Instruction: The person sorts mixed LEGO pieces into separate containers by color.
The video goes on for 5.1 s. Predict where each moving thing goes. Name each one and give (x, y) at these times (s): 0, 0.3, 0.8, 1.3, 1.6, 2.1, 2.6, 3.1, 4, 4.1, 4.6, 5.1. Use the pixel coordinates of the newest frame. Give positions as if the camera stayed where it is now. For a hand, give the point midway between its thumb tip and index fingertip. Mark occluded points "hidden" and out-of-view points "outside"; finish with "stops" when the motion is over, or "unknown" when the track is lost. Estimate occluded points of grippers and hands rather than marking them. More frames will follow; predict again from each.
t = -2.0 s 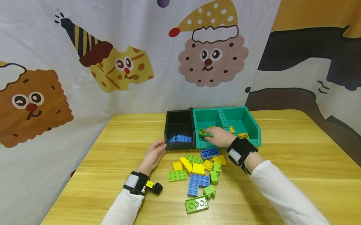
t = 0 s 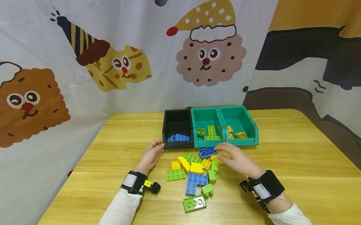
yellow sloped LEGO brick: (216, 159) (216, 159) (218, 160) (218, 161) (218, 161) (217, 158) (218, 151) (227, 140) (234, 132) stops
right hand: (218, 153) (219, 156) (219, 164) (222, 165) (223, 166) (221, 161) (223, 153) (232, 142) (237, 134) (237, 134) (235, 134) (232, 133)

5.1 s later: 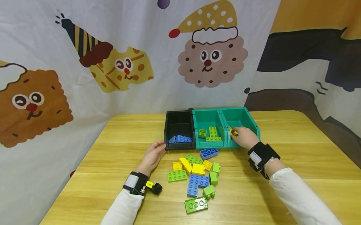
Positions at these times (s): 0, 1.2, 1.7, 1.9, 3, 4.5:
small green LEGO brick: (217, 167) (217, 167) (217, 167) (217, 167) (217, 169) (222, 161)
right hand: (234, 135) (231, 148) (230, 150) (224, 154) (216, 172) (221, 162)

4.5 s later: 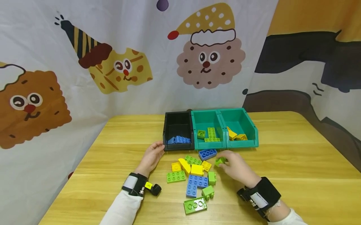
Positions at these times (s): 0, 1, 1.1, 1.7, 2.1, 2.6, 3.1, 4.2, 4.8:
small green LEGO brick: (221, 161) (217, 135) (216, 134) (211, 133) (210, 133) (208, 134) hidden (210, 133) (210, 133)
right hand: (220, 162) (215, 137) (215, 135) (212, 133) (212, 132) (209, 135) (204, 136) (206, 155) (200, 170)

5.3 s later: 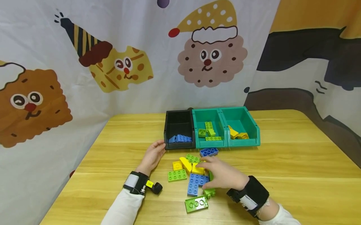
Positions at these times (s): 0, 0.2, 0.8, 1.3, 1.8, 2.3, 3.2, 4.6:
large yellow LEGO brick: (198, 169) (198, 169) (198, 168) (198, 169) (198, 168) (199, 167) (221, 137) (235, 127)
right hand: (201, 179) (201, 180) (202, 171) (201, 171) (203, 169) (205, 167) (228, 136) (242, 130)

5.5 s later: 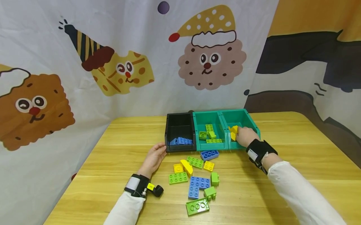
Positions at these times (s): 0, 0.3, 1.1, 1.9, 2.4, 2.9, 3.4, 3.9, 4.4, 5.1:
right hand: (241, 133) (241, 134) (242, 135) (240, 142) (226, 148) (210, 186) (210, 192) (213, 193) (213, 198) (211, 196)

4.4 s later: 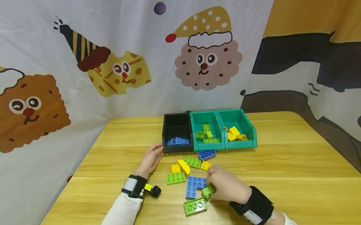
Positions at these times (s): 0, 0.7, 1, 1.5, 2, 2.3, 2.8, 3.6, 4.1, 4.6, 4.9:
green square LEGO brick: (208, 192) (207, 189) (207, 189) (208, 184) (209, 159) (209, 141) (206, 137) (200, 139) stops
right hand: (210, 198) (209, 196) (209, 195) (210, 189) (212, 161) (210, 142) (208, 139) (203, 139) stops

